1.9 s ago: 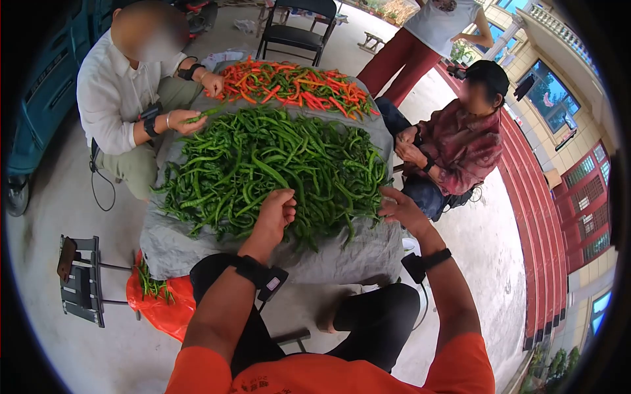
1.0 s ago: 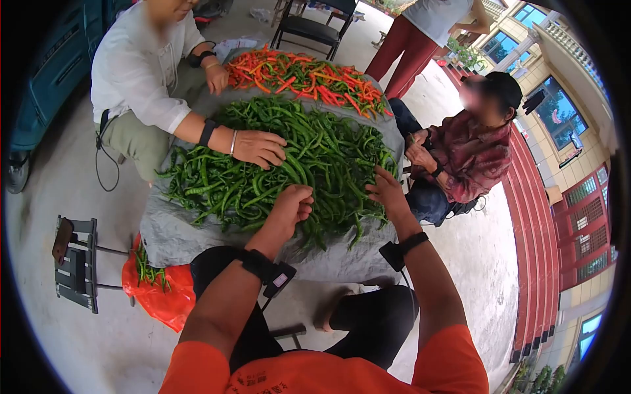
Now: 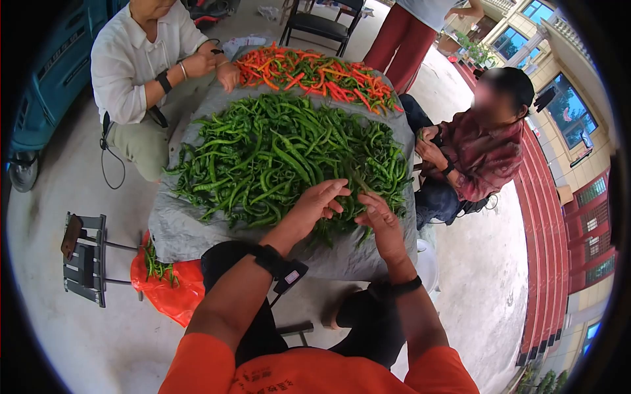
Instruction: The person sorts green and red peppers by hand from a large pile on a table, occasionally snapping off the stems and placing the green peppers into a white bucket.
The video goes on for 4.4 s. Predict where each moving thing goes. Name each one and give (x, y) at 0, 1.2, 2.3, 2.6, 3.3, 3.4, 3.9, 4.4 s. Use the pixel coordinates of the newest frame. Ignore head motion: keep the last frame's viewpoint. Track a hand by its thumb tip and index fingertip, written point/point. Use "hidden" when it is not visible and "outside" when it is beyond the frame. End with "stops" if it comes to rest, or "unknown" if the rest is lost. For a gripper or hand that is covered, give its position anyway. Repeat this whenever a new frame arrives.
dark green chili pepper: (359, 184) (366, 210) (372, 207) (373, 210) (372, 209) (372, 211) (365, 212) (367, 216)
left hand: (338, 184)/(345, 185) (364, 194)/(369, 201) (361, 198)/(364, 194) (365, 201)/(363, 200) (363, 193)/(367, 203) (361, 194)/(366, 203) (361, 199)/(361, 201) (363, 203)/(363, 204)
right hand: (371, 208)/(362, 198) (375, 221)/(370, 220) (382, 220)/(385, 215) (385, 218)/(383, 216) (393, 216)/(386, 214) (391, 216)/(384, 214) (380, 218)/(374, 215) (385, 224)/(379, 226)

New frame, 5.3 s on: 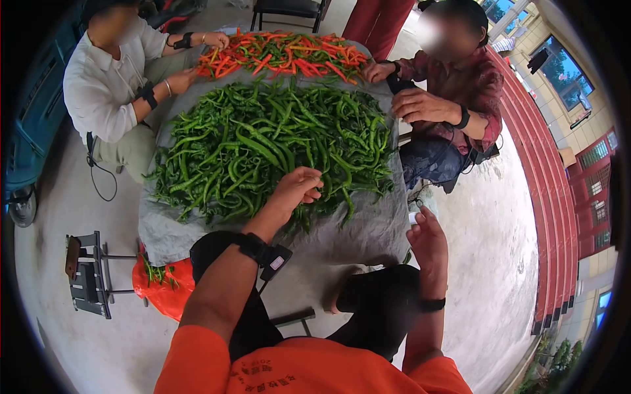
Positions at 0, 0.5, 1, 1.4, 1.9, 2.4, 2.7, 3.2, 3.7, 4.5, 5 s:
green chili pepper: hidden hidden (339, 162) (326, 179) (325, 191) (325, 199) (357, 215) hidden hidden hidden hidden
light green chili pepper: hidden hidden hidden hidden hidden hidden hidden hidden hidden (343, 171) (322, 182)
left hand: (316, 177)/(319, 176) (316, 177)/(319, 177) (318, 175)/(320, 178) (314, 165)/(322, 168) (310, 172)/(319, 173) (317, 171)/(322, 172) (326, 182)/(328, 183) (323, 187)/(324, 184) (320, 187)/(323, 185) (324, 189)/(326, 188) (324, 188)/(328, 194)
right hand: (429, 215)/(420, 210) (356, 171)/(352, 160) (350, 167)/(351, 155) (340, 189)/(342, 176) (347, 194)/(345, 189) (343, 212)/(341, 206) (383, 222)/(374, 218) (441, 224)/(434, 221) (385, 145)/(384, 140) (345, 190)/(350, 180) (343, 183)/(336, 177)

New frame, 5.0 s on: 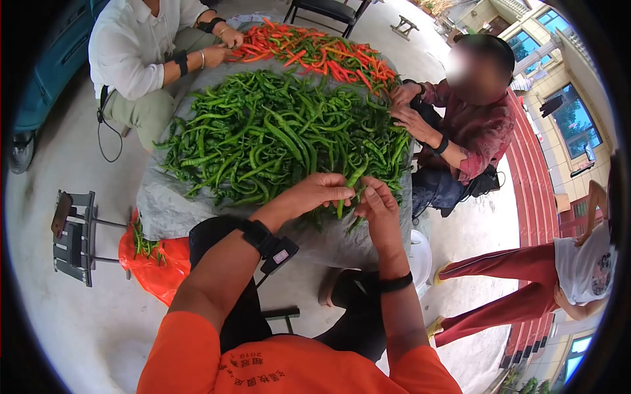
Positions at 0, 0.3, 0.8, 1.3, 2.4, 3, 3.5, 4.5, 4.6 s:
light green chili pepper: (349, 185) (356, 202) (371, 202) (395, 176) hidden hidden hidden hidden hidden
slender green chili pepper: hidden hidden hidden hidden hidden (325, 145) (318, 156) (340, 216) (340, 218)
left hand: (351, 192)/(351, 198) (357, 210)/(355, 215) (362, 205)/(359, 202) (333, 163)/(333, 159) (306, 161)/(311, 161) (312, 168)/(315, 167) (319, 168)/(324, 167) (302, 177)/(323, 182) (315, 199)/(328, 199)
right hand: (369, 190)/(363, 183) (372, 195)/(362, 188) (391, 197)/(386, 193) (420, 190)/(417, 181) (335, 137)/(326, 120) (330, 143)/(327, 135) (333, 143)/(331, 137) (372, 196)/(374, 201) (365, 200)/(368, 207)

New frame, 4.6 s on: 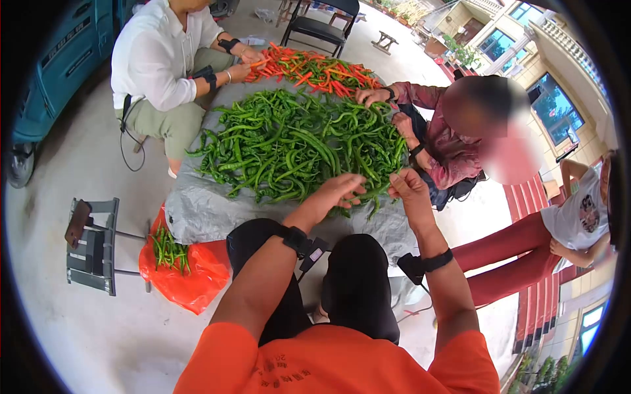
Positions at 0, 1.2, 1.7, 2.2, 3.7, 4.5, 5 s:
long curved green chili pepper: hidden hidden hidden hidden (316, 118) (377, 222) (429, 223)
left hand: (359, 178)/(362, 182) (295, 156)/(291, 147) (261, 127)/(262, 120) (254, 121)/(259, 109) (317, 101)/(319, 105) (375, 216)/(376, 218) (371, 227)/(371, 230)
right hand: (393, 176)/(395, 181) (371, 233)/(371, 231) (385, 231)/(384, 230) (391, 228)/(389, 227) (393, 233)/(391, 233) (396, 225)/(388, 225) (455, 225)/(443, 223)

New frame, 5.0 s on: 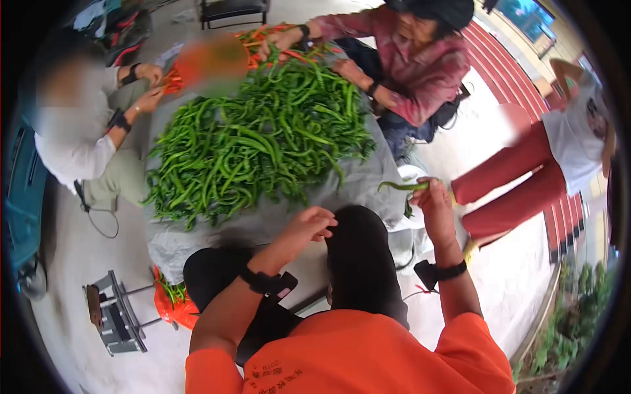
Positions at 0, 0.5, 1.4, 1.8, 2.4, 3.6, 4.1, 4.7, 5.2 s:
long curved green chili pepper: (402, 186) (410, 205) hidden hidden hidden hidden hidden hidden hidden
left hand: (327, 218)/(331, 218) (310, 212)/(321, 212) (189, 128)/(184, 117) (203, 121)/(194, 108) (206, 129)/(192, 121) (241, 165)/(250, 167) (243, 133)/(246, 134) (290, 143)/(279, 147) (230, 97)/(232, 88)
right hand: (437, 181)/(422, 181) (424, 195)/(420, 194) (362, 210)/(360, 203) (364, 206)/(361, 200) (368, 209)/(366, 203) (380, 216)/(377, 211) stops

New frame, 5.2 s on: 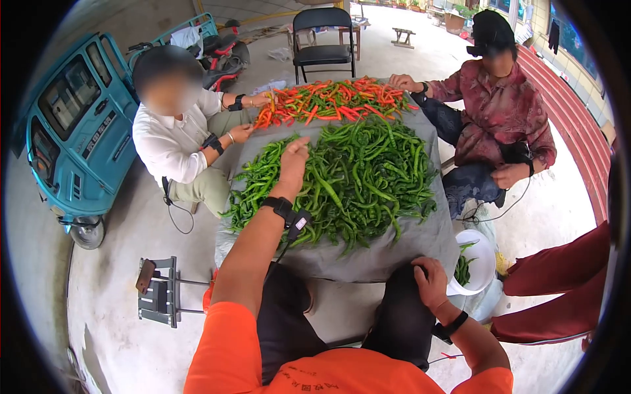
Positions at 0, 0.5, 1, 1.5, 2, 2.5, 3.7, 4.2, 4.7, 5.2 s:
green chili pepper: hidden hidden hidden hidden hidden hidden (347, 244) (333, 292) (334, 293) hidden
left hand: (307, 147)/(309, 139) (275, 127)/(273, 116) (282, 250)/(285, 247) (266, 285)/(262, 273) (291, 281)/(286, 272) (290, 282)/(284, 272) (317, 267)/(320, 263) (327, 282)/(330, 283) (322, 282)/(328, 283) (312, 276)/(321, 276)
right hand: (419, 269)/(417, 265) (417, 271)/(416, 268) (420, 271)/(418, 268) (417, 271)/(416, 267) (417, 270)/(417, 265) (377, 222)/(367, 215) (371, 235)/(371, 230) (345, 285)/(343, 282) (346, 286)/(349, 291) (376, 221)/(373, 217)

